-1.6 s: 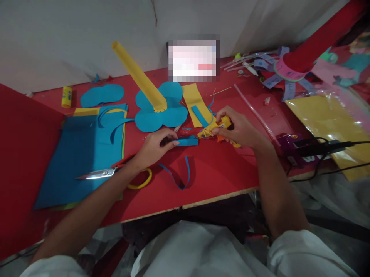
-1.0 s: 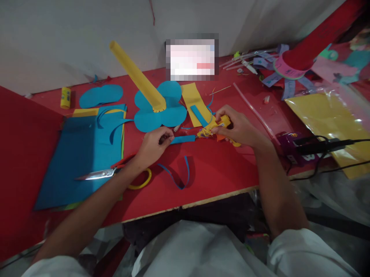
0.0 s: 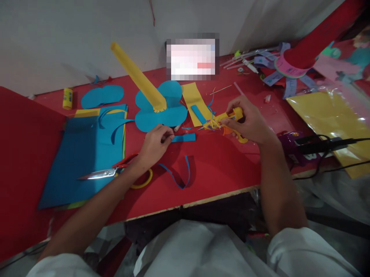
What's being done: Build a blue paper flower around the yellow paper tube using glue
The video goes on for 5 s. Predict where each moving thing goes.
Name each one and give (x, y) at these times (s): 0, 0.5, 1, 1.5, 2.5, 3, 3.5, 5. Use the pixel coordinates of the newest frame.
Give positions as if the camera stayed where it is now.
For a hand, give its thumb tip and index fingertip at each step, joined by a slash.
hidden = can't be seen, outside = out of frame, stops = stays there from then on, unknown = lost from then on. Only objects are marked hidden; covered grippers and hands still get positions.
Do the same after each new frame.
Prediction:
left hand: (172, 135)/(172, 137) (177, 141)/(175, 136) (176, 139)/(175, 139) (174, 134)/(173, 138) (177, 138)/(174, 140) (180, 146)/(179, 147) (178, 148)/(177, 150) (180, 143)/(178, 145)
right hand: (220, 122)/(227, 115) (217, 115)/(222, 105) (228, 102)/(227, 105) (197, 124)/(198, 129) (196, 133)/(197, 134) (194, 133)/(196, 135) stops

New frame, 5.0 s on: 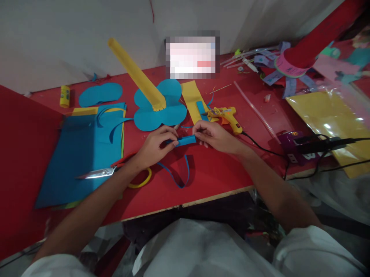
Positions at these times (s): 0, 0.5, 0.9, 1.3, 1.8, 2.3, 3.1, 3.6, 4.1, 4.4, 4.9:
blue paper strip: (186, 141) (186, 140) (186, 140) (184, 136) (183, 136) (183, 136) (184, 137) (183, 137) (184, 132) (185, 133) (186, 129)
left hand: (180, 142)/(177, 144) (180, 141)/(178, 144) (180, 141)/(176, 144) (177, 138)/(174, 141) (178, 139)/(176, 141) (178, 139)/(176, 141) (179, 140)/(178, 133) (179, 140)/(178, 134) (177, 138)/(175, 133) (178, 139)/(177, 136) (177, 138)/(175, 141)
right hand: (192, 134)/(195, 136) (192, 134)/(194, 136) (192, 133)/(194, 137) (188, 134)/(188, 135) (185, 134)/(189, 137) (185, 133)/(190, 138) (185, 133)/(191, 138) (185, 132)/(191, 138) (180, 140)/(184, 137) (179, 137)/(183, 138) (185, 128)/(192, 137)

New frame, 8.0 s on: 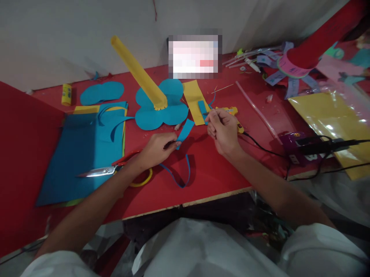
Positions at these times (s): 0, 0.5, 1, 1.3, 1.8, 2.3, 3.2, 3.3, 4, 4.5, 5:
blue paper strip: (185, 132) (168, 123) (180, 131) (186, 137) (186, 135) (187, 137) (187, 130) (188, 132) (187, 133) (185, 130) (156, 127)
left hand: (179, 142)/(172, 149) (164, 124)/(156, 135) (177, 138)/(170, 145) (177, 145)/(176, 149) (179, 144)/(174, 149) (177, 145)/(177, 148) (180, 144)/(176, 148) (178, 144)/(176, 149) (177, 144)/(176, 148) (178, 142)/(176, 146) (153, 134)/(143, 140)
right hand: (213, 108)/(210, 122) (196, 119)/(208, 138) (184, 140)/(185, 135) (187, 132)/(189, 139) (208, 114)/(203, 126) (193, 126)/(189, 133) (185, 134)/(192, 140) (187, 131)/(192, 136) (190, 128)/(193, 130) (195, 124)/(195, 119) (188, 145)/(185, 149)

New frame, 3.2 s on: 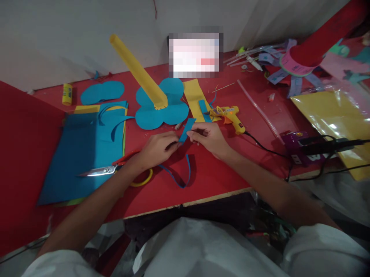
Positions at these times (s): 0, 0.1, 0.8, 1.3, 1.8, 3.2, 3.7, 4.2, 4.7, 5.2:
yellow hot glue gun: (230, 114) (230, 114) (230, 114) (230, 114) (230, 114) (230, 114) (230, 114) (228, 113) (227, 113) (232, 101)
blue paper strip: (187, 130) (188, 131) (187, 133) (185, 130) (156, 127) hidden hidden hidden (167, 121) (167, 121)
blue paper strip: (183, 185) (183, 185) (183, 185) (183, 185) (183, 185) (175, 142) (175, 128) (180, 129) (170, 138) (183, 145)
left hand: (180, 143)/(176, 148) (178, 144)/(176, 148) (177, 144)/(176, 148) (178, 141)/(176, 146) (153, 134)/(143, 140) (171, 143)/(174, 137) (170, 139)/(166, 143) (171, 141)/(168, 142) (171, 140)/(170, 142) (172, 143)/(169, 153)
right hand: (185, 134)/(192, 139) (187, 131)/(192, 136) (190, 128)/(193, 130) (195, 124)/(195, 118) (187, 144)/(185, 149) (209, 111)/(190, 121) (199, 123)/(189, 121) (230, 108)/(232, 109) (231, 106)/(232, 105) (244, 93)/(244, 92)

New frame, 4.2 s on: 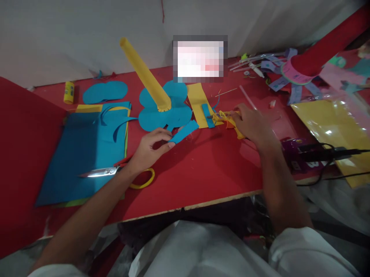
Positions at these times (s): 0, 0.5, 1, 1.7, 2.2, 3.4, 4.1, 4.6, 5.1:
yellow hot glue gun: (230, 118) (229, 118) (236, 106) (235, 107) (216, 128) (216, 131) (219, 131) stops
blue paper strip: (184, 132) (173, 141) (186, 149) (181, 141) stops
left hand: (175, 144)/(171, 144) (175, 143)/(173, 145) (176, 147)/(172, 156) (174, 140)/(172, 144) (175, 139)/(170, 148) stops
right hand: (232, 113)/(234, 113) (234, 111)/(234, 110) (248, 99)/(247, 99) (246, 98)/(246, 100) (222, 119)/(216, 118) (209, 138)/(213, 130) (213, 136)/(221, 133) stops

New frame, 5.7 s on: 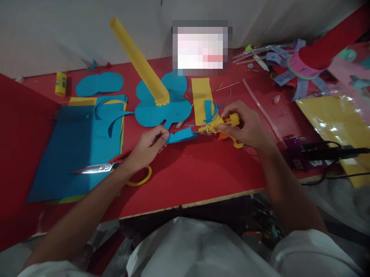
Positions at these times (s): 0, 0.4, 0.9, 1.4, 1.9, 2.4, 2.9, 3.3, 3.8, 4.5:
yellow hot glue gun: (222, 125) (236, 115) (228, 120) (241, 106) stops
right hand: (219, 125)/(224, 119) (238, 110)/(237, 106) (225, 114)/(228, 113) (246, 99)/(252, 97) (208, 121)/(206, 123) (196, 133)/(195, 135) (194, 132)/(196, 137) (192, 135)/(195, 140) (192, 135)/(194, 140) (187, 146)/(190, 141)

